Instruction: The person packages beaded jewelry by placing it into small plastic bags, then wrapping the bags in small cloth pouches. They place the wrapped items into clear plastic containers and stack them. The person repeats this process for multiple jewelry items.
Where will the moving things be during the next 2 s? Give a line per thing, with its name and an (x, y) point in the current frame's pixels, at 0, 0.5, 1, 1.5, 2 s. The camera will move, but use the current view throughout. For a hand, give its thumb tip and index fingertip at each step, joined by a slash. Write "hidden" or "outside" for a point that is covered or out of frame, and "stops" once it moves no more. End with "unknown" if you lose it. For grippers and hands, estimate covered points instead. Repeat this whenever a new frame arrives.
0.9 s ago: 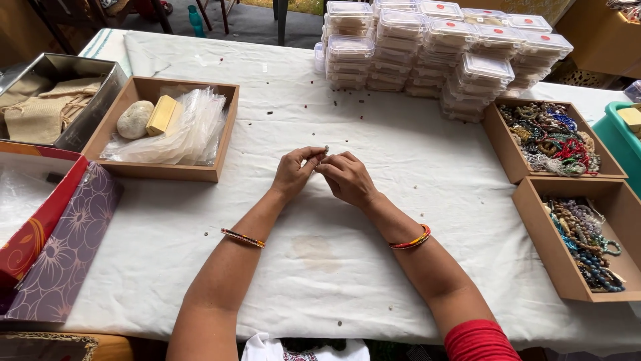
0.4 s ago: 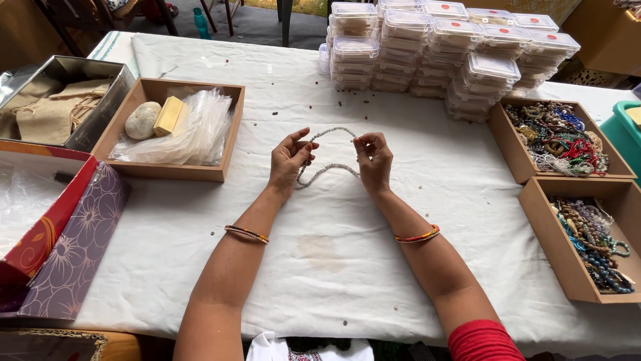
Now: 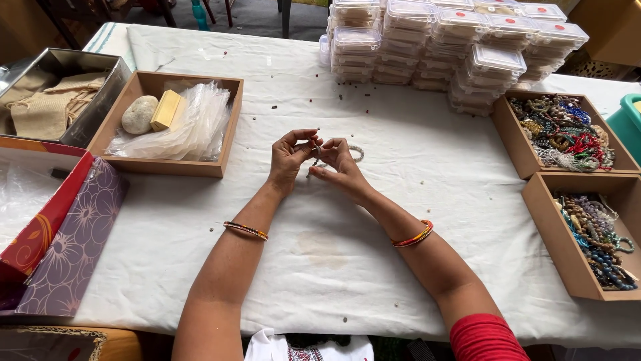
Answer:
left hand: (313, 142)/(315, 133) (319, 149)/(322, 144) (326, 158)/(326, 155) stops
right hand: (315, 167)/(323, 151) (327, 153)/(330, 141) (332, 157)/(331, 149) (334, 155)/(335, 154) (340, 148)/(340, 146)

